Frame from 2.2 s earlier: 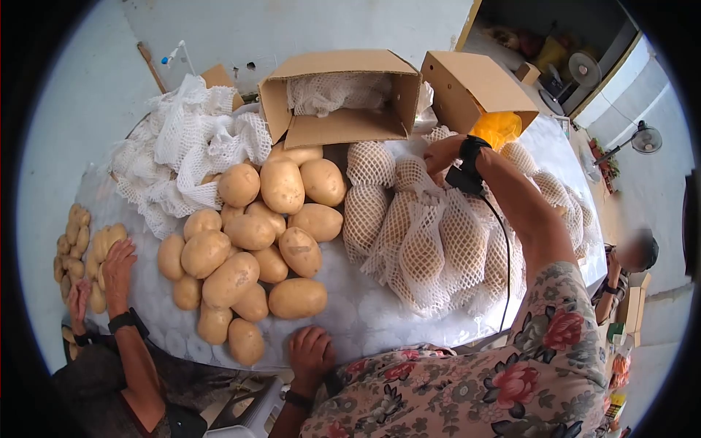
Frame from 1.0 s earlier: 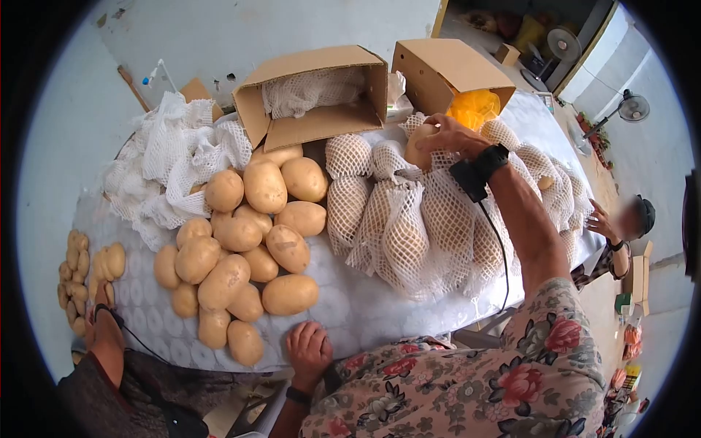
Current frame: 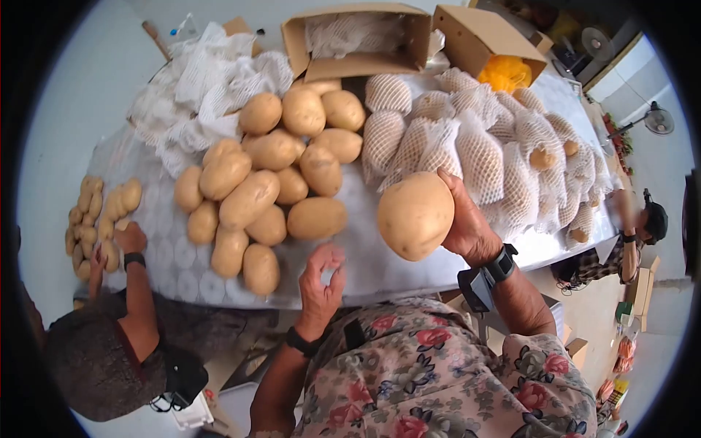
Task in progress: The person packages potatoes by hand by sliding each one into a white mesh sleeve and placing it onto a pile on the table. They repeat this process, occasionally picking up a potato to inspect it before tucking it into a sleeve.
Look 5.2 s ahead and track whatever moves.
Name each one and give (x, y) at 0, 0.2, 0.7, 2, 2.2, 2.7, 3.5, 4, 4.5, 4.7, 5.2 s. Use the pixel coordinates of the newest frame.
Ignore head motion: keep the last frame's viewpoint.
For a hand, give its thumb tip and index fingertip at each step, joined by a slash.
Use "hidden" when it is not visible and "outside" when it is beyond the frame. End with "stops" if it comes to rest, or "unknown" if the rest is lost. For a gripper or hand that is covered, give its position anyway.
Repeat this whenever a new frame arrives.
large oval potato: (415, 216) (387, 238) (374, 250) (377, 248) (376, 249) (376, 249) (375, 246) (374, 245) (375, 248) (379, 253) (356, 243)
white foam mesh sleeve: hidden hidden hidden hidden hidden hidden (357, 33) (341, 37) (377, 105) (398, 172) (388, 260)
left hand: (348, 271)/(333, 248) (350, 294)/(323, 228) (376, 282)/(362, 249) (380, 281)/(360, 249) (379, 282)/(359, 249) (378, 287)/(359, 250) (378, 287)/(359, 251) (377, 282)/(357, 247) (379, 282)/(355, 244) (374, 278)/(360, 246) (370, 283)/(360, 258)
right hand: (442, 168)/(406, 179) (413, 195)/(388, 201) (391, 226)/(389, 200) (451, 103)/(464, 88) (451, 97)/(464, 83) (361, 55)/(362, 41) (355, 40)/(359, 35) (354, 30)/(354, 32) (419, 75)/(415, 78) (444, 149)/(445, 141) (427, 241)/(426, 233)

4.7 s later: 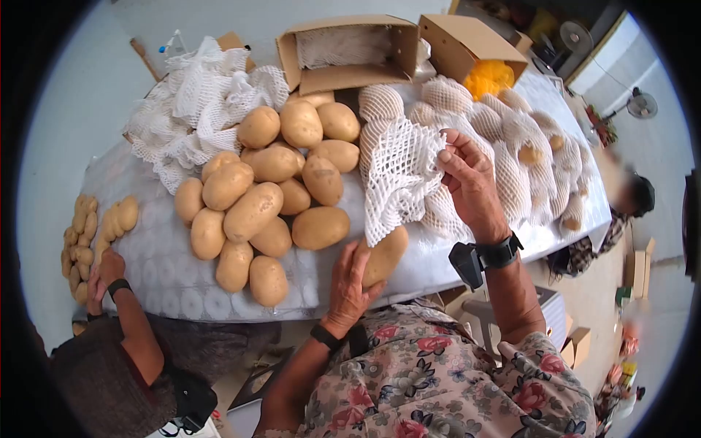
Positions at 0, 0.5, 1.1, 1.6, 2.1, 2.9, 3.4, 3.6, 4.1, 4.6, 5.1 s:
large oval potato: (384, 256) (363, 248) (386, 241) (372, 273) (372, 273) (372, 273) (372, 273) (372, 273) (372, 273) (386, 240) (409, 312)
white foam mesh sleeve: (401, 175) (396, 261) (403, 267) (411, 248) (421, 280) (417, 255) (375, 243) (388, 242) (437, 248) (454, 264) (404, 247)
left hand: (381, 282)/(366, 251) (379, 285)/(368, 262) (400, 270)/(390, 248) (363, 237)/(364, 223) (398, 269)/(382, 243) (328, 295)/(324, 262) (340, 258)/(348, 224) (371, 247)/(384, 219) (373, 255)/(364, 232) (392, 263)/(368, 220) (399, 337)/(406, 273)
right hand: (443, 151)/(442, 144) (432, 239)/(430, 231) (430, 251)/(426, 229) (445, 236)/(436, 238) (456, 259)/(436, 268) (475, 208)/(463, 205) (468, 221)/(466, 213) (468, 271)/(470, 245) (463, 248)/(454, 243) (477, 254)/(465, 250) (411, 251)/(418, 242)

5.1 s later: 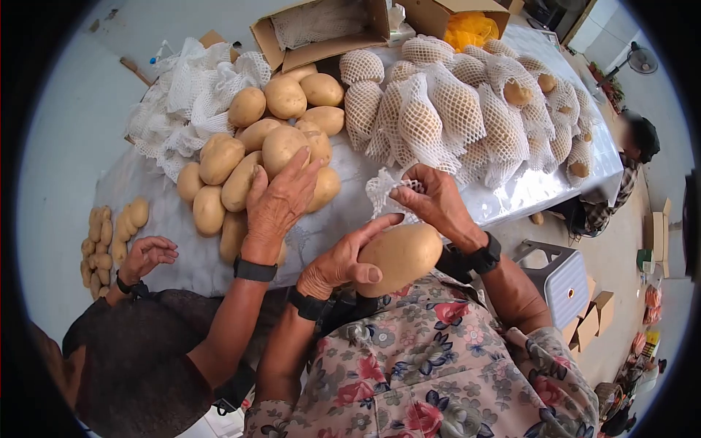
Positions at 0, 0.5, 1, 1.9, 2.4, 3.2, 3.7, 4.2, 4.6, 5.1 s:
large oval potato: (399, 257) (393, 237) (368, 218) (381, 180) (388, 199) (371, 188) (392, 184) (478, 32) (444, 66) (440, 70)
white foam mesh sleeve: (388, 192) (399, 190) (395, 187) (393, 175) (396, 197) (372, 192) (391, 193) (480, 37) (445, 67) (440, 70)
left hand: (381, 279)/(395, 219) (392, 251)/(373, 202) (366, 227)/(355, 196) (389, 211)/(355, 172) (363, 234)/(349, 198) (388, 214)/(358, 169) (379, 198)/(372, 170) (369, 221)/(367, 207) stops
right hand: (394, 193)/(404, 187) (421, 209)/(407, 197) (431, 200)/(427, 189) (404, 201)/(389, 181) (393, 226)/(393, 178) (375, 233)/(383, 171) (393, 204)/(404, 156) (473, 30)/(484, 9) (445, 64)/(456, 52) (395, 38)/(395, 23)

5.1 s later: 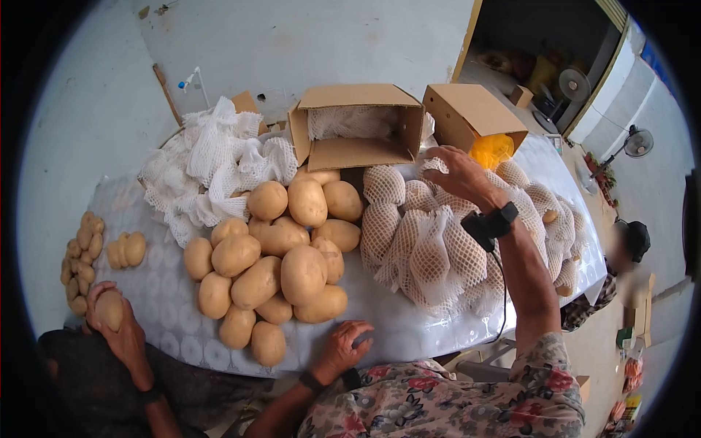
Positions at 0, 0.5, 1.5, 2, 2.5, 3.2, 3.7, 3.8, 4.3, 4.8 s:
white foam mesh sleeve: hidden (360, 122) (383, 183) (387, 309) (383, 324) (363, 319) (355, 336) (360, 339) (366, 343) (384, 351)
left hand: (369, 341)/(370, 328) (364, 337)/(366, 326) (361, 331)/(363, 324) (370, 333)/(364, 304) (367, 340)/(357, 326) (334, 329)/(333, 323) (327, 328)/(329, 324) (335, 326)/(335, 322) (351, 321)/(343, 318) (356, 324)/(347, 320)
right hand: (429, 176)/(431, 155) (372, 128)/(367, 122) (420, 180)/(401, 182) (399, 289)/(378, 285) (399, 323)/(392, 318) (414, 329)/(408, 321) (406, 334)/(407, 331) (400, 348)/(407, 335) (400, 348)/(405, 314) (404, 330)/(400, 334)

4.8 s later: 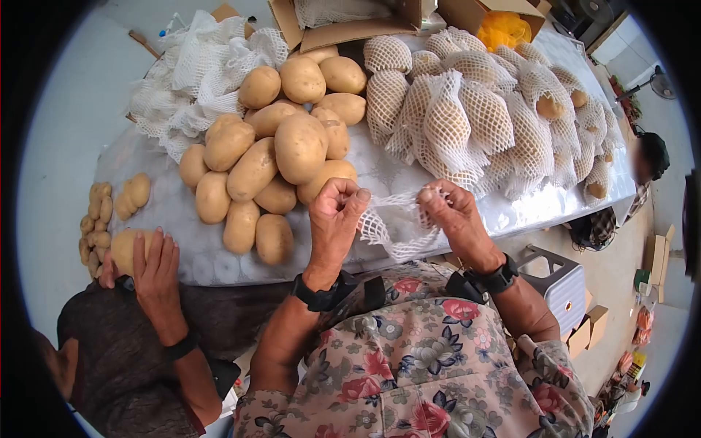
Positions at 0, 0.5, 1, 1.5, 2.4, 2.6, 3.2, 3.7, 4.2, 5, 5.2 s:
white foam mesh sleeve: (399, 224) (400, 210) (395, 174) (396, 181) (393, 195) (392, 186) (422, 187) (432, 201) (457, 202) (439, 188) (438, 191)
large plump potato: (300, 148) (307, 141) (407, 244) (392, 206) (398, 204) (398, 197) (423, 195) (432, 204) (453, 206) (436, 194) (433, 197)
left hand: (362, 191)/(353, 191) (324, 157)/(298, 114) (396, 255)/(406, 180) (408, 226)/(373, 190) (383, 243)/(378, 235) (380, 231)/(372, 225) (404, 206)/(379, 179) (426, 208)/(405, 172) (435, 230)/(420, 191) (435, 245)/(419, 191) (429, 247)/(411, 185)
right hand: (422, 197)/(418, 205) (419, 190)/(420, 194) (409, 181)/(406, 178) (422, 214)/(418, 202) (433, 213)/(432, 191) (415, 217)/(422, 183) (423, 231)/(431, 176) (422, 242)/(441, 184) (466, 231)/(440, 194) (449, 225)/(442, 168) (456, 242)/(442, 173)

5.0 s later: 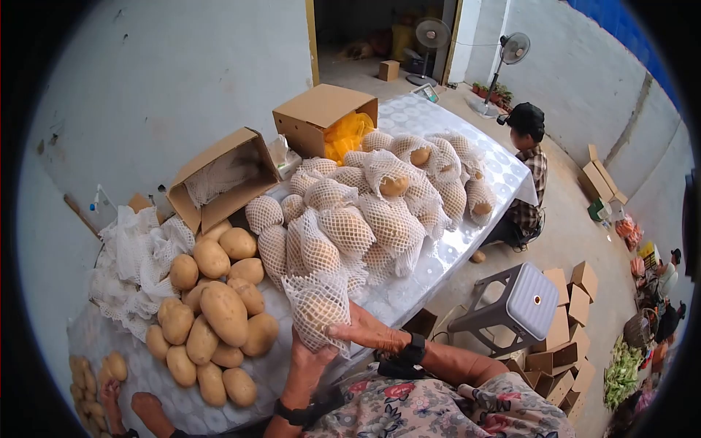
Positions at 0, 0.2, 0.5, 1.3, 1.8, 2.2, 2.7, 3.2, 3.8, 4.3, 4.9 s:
white foam mesh sleeve: (319, 309) (318, 312) (325, 315) (340, 305) (320, 315) (325, 321) (315, 319) (381, 243) (330, 188) (318, 194) (298, 204)
large plump potato: (319, 313) (317, 317) (325, 320) (342, 301) (320, 321) (326, 326) (315, 322) (383, 240) (329, 191) (317, 196) (298, 204)
large long potato: (223, 313) (223, 313) (223, 313) (223, 313) (223, 313) (223, 313) (223, 313) (223, 313) (223, 313) (223, 313) (240, 318)
left hand: (335, 347)/(313, 315) (335, 349)/(305, 314) (344, 351)/(297, 311) (324, 348)/(315, 339) (339, 346)/(310, 314) (344, 352)/(305, 316) (331, 353)/(312, 326) (311, 349)/(300, 335) (304, 349)/(304, 343) (303, 347)/(299, 343) (284, 351)/(271, 339)
right hand: (329, 331)/(319, 292) (334, 340)/(317, 297) (339, 329)/(321, 301) (358, 303)/(337, 290) (333, 335)/(321, 295) (334, 335)/(317, 303) (331, 343)/(315, 289) (397, 242)/(377, 217) (345, 187)/(352, 160) (256, 234)/(255, 212) (249, 319)/(239, 278)

